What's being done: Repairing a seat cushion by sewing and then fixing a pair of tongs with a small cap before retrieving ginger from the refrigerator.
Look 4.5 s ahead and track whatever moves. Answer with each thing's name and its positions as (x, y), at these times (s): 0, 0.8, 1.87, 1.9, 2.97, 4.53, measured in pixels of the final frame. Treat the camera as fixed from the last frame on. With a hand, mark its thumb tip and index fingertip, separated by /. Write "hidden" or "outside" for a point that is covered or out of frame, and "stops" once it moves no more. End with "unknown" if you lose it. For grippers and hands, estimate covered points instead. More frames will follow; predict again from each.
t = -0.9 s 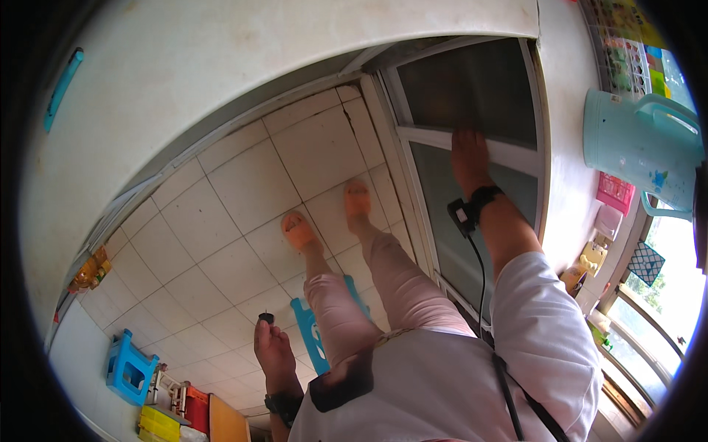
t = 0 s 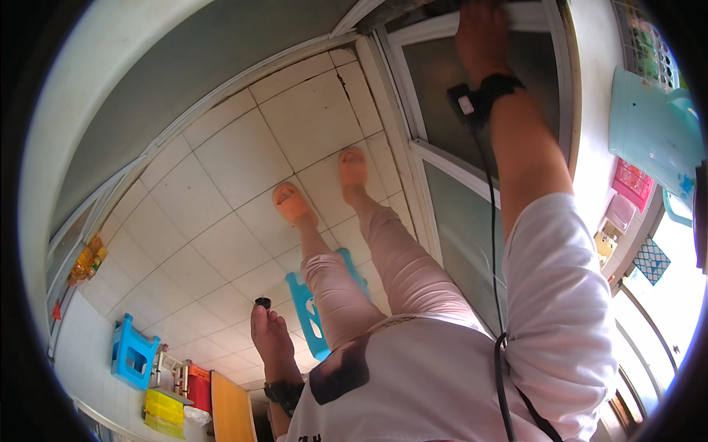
small black cap: (262, 303) (264, 291) (258, 278) (258, 278) (283, 417) outside
frosted glass sliding cabinet door: (465, 94) (451, 182) (443, 208) (443, 208) hidden hidden
wooden pestle: hidden hidden (455, 153) (452, 152) (229, 419) hidden
left hand: (261, 308)/(264, 302) (262, 295)/(264, 290) (261, 281)/(258, 276) (259, 281)/(257, 277) (281, 418)/(282, 414) outside
right hand: (470, 25)/(472, 3) (476, 160)/(484, 136) (472, 148)/(476, 141) (471, 148)/(475, 140) (261, 437)/(252, 410) (205, 402)/(202, 401)

